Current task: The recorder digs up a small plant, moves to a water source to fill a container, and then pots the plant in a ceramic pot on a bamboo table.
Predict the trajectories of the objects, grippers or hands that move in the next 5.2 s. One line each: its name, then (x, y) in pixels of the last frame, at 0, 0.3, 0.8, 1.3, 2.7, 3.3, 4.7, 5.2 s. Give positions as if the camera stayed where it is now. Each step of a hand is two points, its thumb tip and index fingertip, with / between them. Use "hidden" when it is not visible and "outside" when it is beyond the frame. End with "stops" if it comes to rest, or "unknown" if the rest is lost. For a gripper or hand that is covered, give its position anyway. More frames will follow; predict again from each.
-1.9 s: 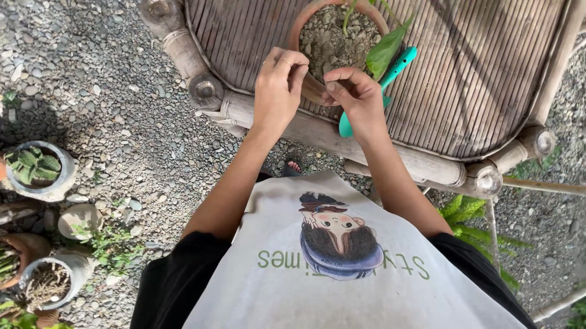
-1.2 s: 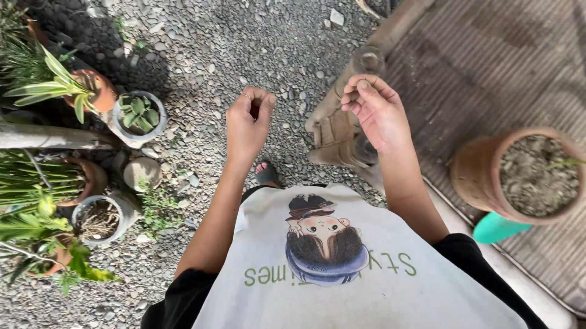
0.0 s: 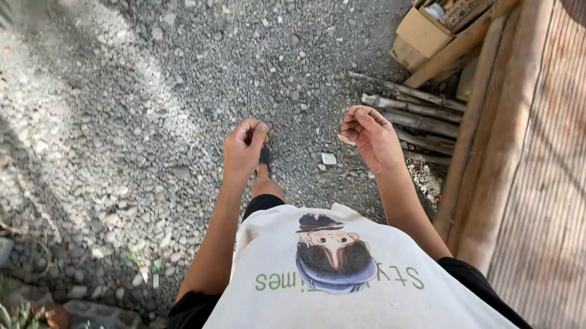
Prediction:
left hand: (263, 124)/(264, 129) outside outside outside outside outside outside outside
right hand: (361, 111)/(353, 111) outside outside outside outside outside outside outside

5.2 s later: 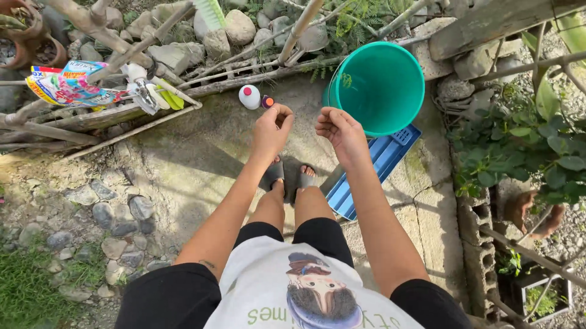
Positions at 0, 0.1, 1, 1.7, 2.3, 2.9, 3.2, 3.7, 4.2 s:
gray plastic water dipper with handle: (312, 37) (312, 37) (316, 44) (304, 67) (180, 124) (156, 127) (160, 111) (154, 108) (156, 108)
left hand: (291, 116)/(289, 116) (300, 108)/(297, 107) (299, 69)/(298, 62) (284, 101)/(281, 101) (208, 133)/(220, 137) (173, 142)/(181, 148) (175, 129)/(185, 136) (171, 127)/(180, 131) (172, 128)/(181, 133)
right hand: (333, 112)/(324, 110) (335, 99)/(326, 96) (318, 78)/(315, 74) (300, 87)/(293, 90) (217, 147)/(219, 148) (159, 103)/(149, 79) (156, 94)/(144, 75) (158, 90)/(139, 79) (158, 88)/(139, 78)

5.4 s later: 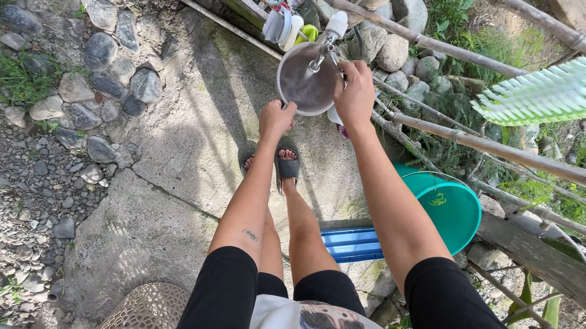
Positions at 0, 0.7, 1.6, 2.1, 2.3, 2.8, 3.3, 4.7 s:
gray plastic water dipper with handle: (309, 80) (307, 81) (296, 84) (231, 108) (161, 122) outside outside outside
left hand: (292, 104)/(291, 115) (290, 105)/(288, 117) (281, 111)/(281, 121) (230, 145)/(239, 158) (174, 165)/(193, 172) outside/(19, 262) outside outside
right hand: (338, 75)/(340, 65) (339, 78)/(339, 68) (320, 76)/(329, 55) (278, 115)/(290, 86) (219, 140)/(231, 151) outside/(23, 257) outside outside

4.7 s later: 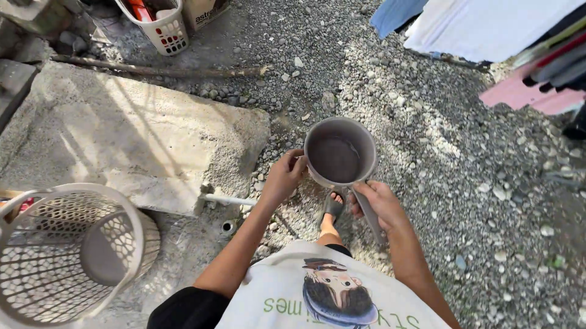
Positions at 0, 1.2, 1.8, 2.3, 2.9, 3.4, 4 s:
gray plastic water dipper with handle: (340, 154) outside outside outside outside outside outside
left hand: (305, 158)/(303, 153) outside outside outside outside outside outside
right hand: (358, 183)/(354, 192) outside outside outside outside outside outside

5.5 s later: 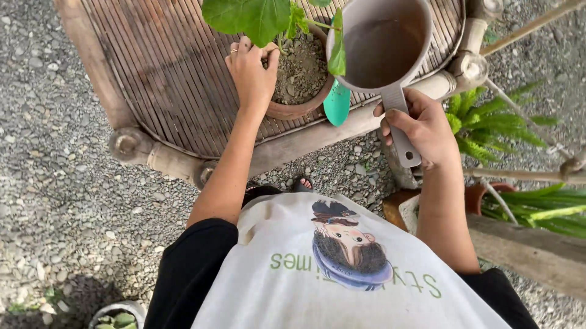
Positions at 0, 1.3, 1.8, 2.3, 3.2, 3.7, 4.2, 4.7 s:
gray plastic water dipper with handle: (381, 44) (359, 20) (361, 21) (356, 14) (333, 5) (382, 17) (363, 43) (349, 43)
left hand: (278, 50)/(272, 52) (282, 49)/(274, 50) (282, 48)/(276, 49) (280, 49)/(273, 44) (255, 64)/(253, 65) (261, 58)/(259, 58) (261, 73)/(259, 74) (256, 79)/(254, 78)
right hand: (388, 113)/(382, 96) (379, 83)/(369, 69) (382, 83)/(372, 70) (378, 74)/(367, 62) (365, 63)/(352, 50) (403, 83)/(391, 67) (390, 107)/(378, 95) (379, 101)/(369, 89)

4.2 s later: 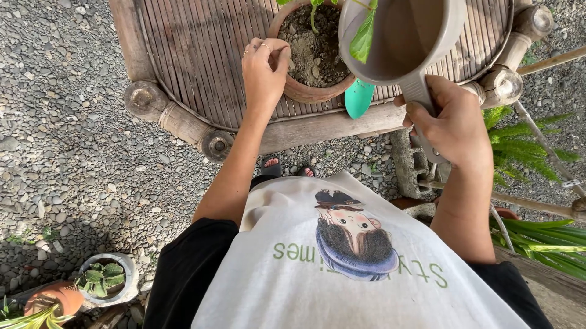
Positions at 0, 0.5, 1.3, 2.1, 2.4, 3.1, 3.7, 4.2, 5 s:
gray plastic water dipper with handle: (401, 35) (387, 32) outside outside outside (404, 10) (398, 5) (415, 0) outside
left hand: (288, 49)/(286, 49) (282, 55)/(281, 53) (273, 45)/(273, 45) (276, 40)/(275, 39) (284, 38)/(284, 36) (292, 38)/(292, 35) (275, 46)/(277, 41) (273, 50)/(275, 45) (276, 50)/(278, 47)
right hand: (415, 107)/(405, 92) (404, 99)/(397, 85) (419, 60)/(411, 37) (400, 45)/(394, 21) (420, 53)/(412, 30) (419, 81)/(419, 57) (417, 77)/(411, 50) (429, 72)/(424, 49) (422, 65)/(415, 43)

